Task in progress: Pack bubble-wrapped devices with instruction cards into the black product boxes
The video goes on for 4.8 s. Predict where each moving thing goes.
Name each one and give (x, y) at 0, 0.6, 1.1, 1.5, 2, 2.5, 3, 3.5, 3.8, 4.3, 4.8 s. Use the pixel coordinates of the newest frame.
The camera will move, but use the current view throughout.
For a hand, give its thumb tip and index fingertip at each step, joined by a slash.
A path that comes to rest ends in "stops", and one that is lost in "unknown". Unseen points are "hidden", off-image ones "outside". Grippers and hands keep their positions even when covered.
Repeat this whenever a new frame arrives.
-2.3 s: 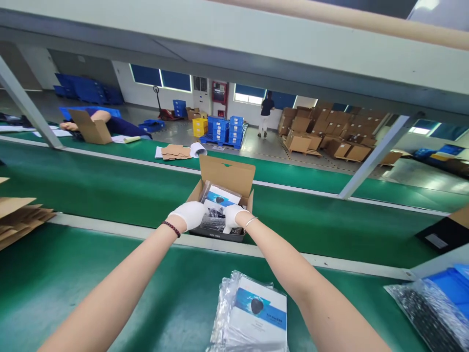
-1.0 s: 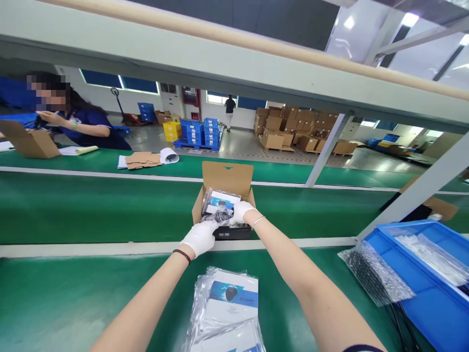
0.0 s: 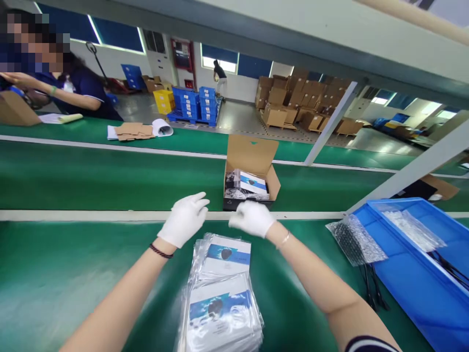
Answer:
bagged blue and white instruction card: (227, 255) (244, 242) (224, 219) (241, 224) (208, 238) (205, 221) (201, 206) (213, 207) (215, 207) (215, 210) (214, 206)
bubble-wrapped device with black cables: (355, 241) (355, 241) (342, 234) (260, 217) (214, 213) (218, 213) (201, 209) (201, 247) (211, 248) (210, 250) (214, 233)
left hand: (204, 208)/(208, 204) (232, 243)/(237, 244) (222, 230)/(224, 229) (239, 221)/(243, 226) (215, 214)/(221, 214) (223, 221)/(223, 212) (213, 222)/(216, 216) (204, 227)/(208, 224) (208, 229)/(214, 227) (212, 226)/(214, 227) unknown
right hand: (231, 219)/(238, 212) (252, 232)/(248, 235) (348, 240)/(357, 240) (268, 218)/(273, 196) (225, 219)/(226, 218) (225, 221)/(239, 223) (249, 198)/(231, 200) (237, 203)/(235, 207) (230, 220)/(224, 211) (223, 223)/(217, 218) (214, 244)/(215, 220)

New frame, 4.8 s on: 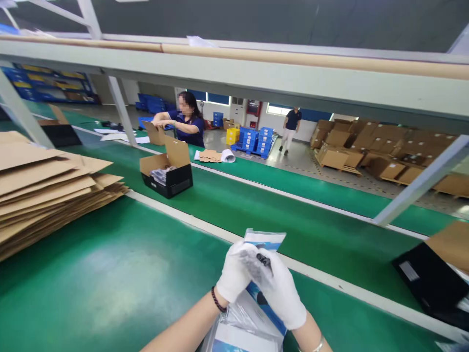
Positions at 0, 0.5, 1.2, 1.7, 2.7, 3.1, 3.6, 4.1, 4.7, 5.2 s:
black product box with brown lid: (167, 173) (167, 173) (186, 178) (204, 188) (227, 200) (237, 202) (243, 203) (251, 206) (271, 210) (271, 210)
bagged blue and white instruction card: (260, 235) (263, 230) (285, 221) (233, 193) (225, 194) (235, 197) (242, 198) (254, 202) (269, 207) (269, 207)
bubble-wrapped device with black cables: (253, 264) (298, 241) (318, 237) (260, 191) (222, 207) (234, 209) (235, 211) (244, 213) (266, 221) (266, 221)
bagged blue and white instruction card: (264, 299) (264, 299) (264, 299) (264, 299) (264, 299) (264, 299) (264, 299) (264, 299) (264, 299) (289, 292)
right hand: (254, 277)/(258, 250) (282, 251)/(281, 238) (303, 247)/(307, 234) (250, 196)/(247, 195) (233, 216)/(232, 206) (253, 213)/(249, 206) (244, 227)/(241, 217) unknown

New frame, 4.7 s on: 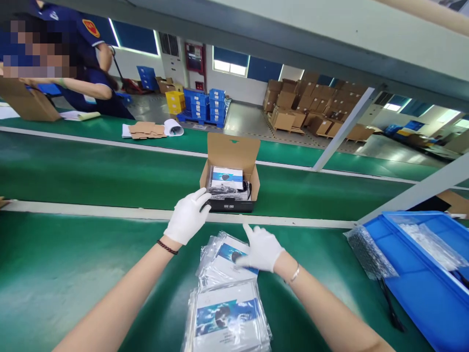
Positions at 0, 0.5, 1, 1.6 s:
bagged blue and white instruction card: (236, 257) (256, 244) (263, 231) (249, 241)
bubble-wrapped device with black cables: (370, 253) (370, 253) (328, 234) (237, 211)
left hand: (207, 205)/(212, 196) (248, 248)/(253, 249) (255, 235)/(255, 230) (241, 220)/(245, 214)
right hand: (235, 259)/(243, 223) (274, 239)/(273, 242) (319, 231)/(318, 220) (244, 225)/(245, 223)

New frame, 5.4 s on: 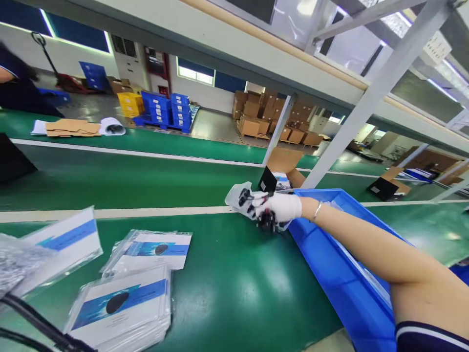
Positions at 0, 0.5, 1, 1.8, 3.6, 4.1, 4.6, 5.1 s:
black product box with brown lid: (13, 159) (13, 159) (13, 159) (13, 159) hidden (133, 173) (149, 172) (165, 169)
bagged blue and white instruction card: hidden hidden hidden (134, 208) (87, 157) (127, 170) (139, 169) (157, 170)
bubble-wrapped device with black cables: hidden hidden (76, 288) (122, 250) (94, 165) (122, 183) (141, 180) (164, 182)

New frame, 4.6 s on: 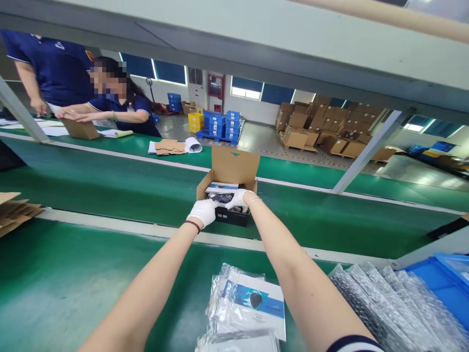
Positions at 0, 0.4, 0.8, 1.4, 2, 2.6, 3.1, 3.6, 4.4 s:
black product box with brown lid: (229, 192) (374, 225) stops
bagged blue and white instruction card: (222, 189) (237, 192) stops
bubble-wrapped device with black cables: (221, 199) (240, 204) stops
bagged blue and white instruction card: (256, 300) (254, 301) (271, 286) (265, 274) (256, 271) (256, 275) (248, 249) (242, 227) (235, 226)
bubble-wrapped device with black cables: hidden (352, 308) (352, 308) (337, 279) (249, 238) (250, 240) (202, 242) (234, 290) (279, 228)
left hand: (211, 213)/(219, 207) (222, 217)/(233, 205) (258, 295)/(262, 298) (274, 282)/(269, 290) (252, 250)/(253, 257) (255, 255)/(255, 256) unknown
right hand: (230, 201)/(234, 196) (255, 301)/(260, 254) (285, 298)/(289, 299) (352, 280)/(363, 295) (258, 251)/(264, 252) (257, 254)/(268, 257) (291, 231)/(267, 225) (268, 242)/(263, 235) (271, 239)/(268, 230)

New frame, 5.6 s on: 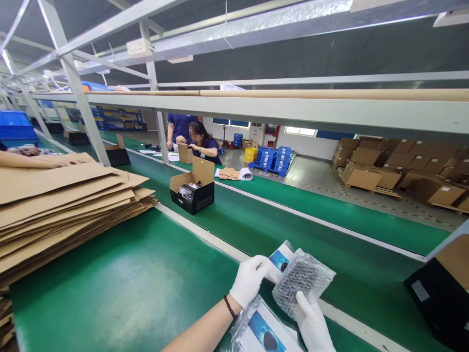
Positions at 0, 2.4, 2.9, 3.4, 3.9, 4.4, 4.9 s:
black product box with brown lid: (193, 190) (230, 208) (239, 211) (250, 217) (261, 221) (276, 221) (276, 221)
bagged blue and white instruction card: (282, 260) (217, 195) (228, 202) (244, 214) (256, 220) (270, 223) (270, 223)
bubble-wrapped device with black cables: (303, 284) (220, 199) (230, 205) (241, 224) (253, 231) (270, 235) (270, 235)
bagged blue and white instruction card: (268, 336) (268, 336) (268, 336) (268, 336) (268, 336) (284, 336) (296, 337)
left hand: (268, 266)/(271, 269) (214, 236)/(219, 225) (221, 243)/(226, 234) (233, 244)/(242, 237) (250, 243)/(257, 238) (266, 264)/(272, 264) (277, 329)/(281, 339)
right hand: (300, 290)/(295, 276) (230, 208)/(233, 204) (244, 210)/(244, 206) (250, 235)/(246, 226) (274, 226)/(276, 217) outside/(296, 323) (294, 346)/(298, 338)

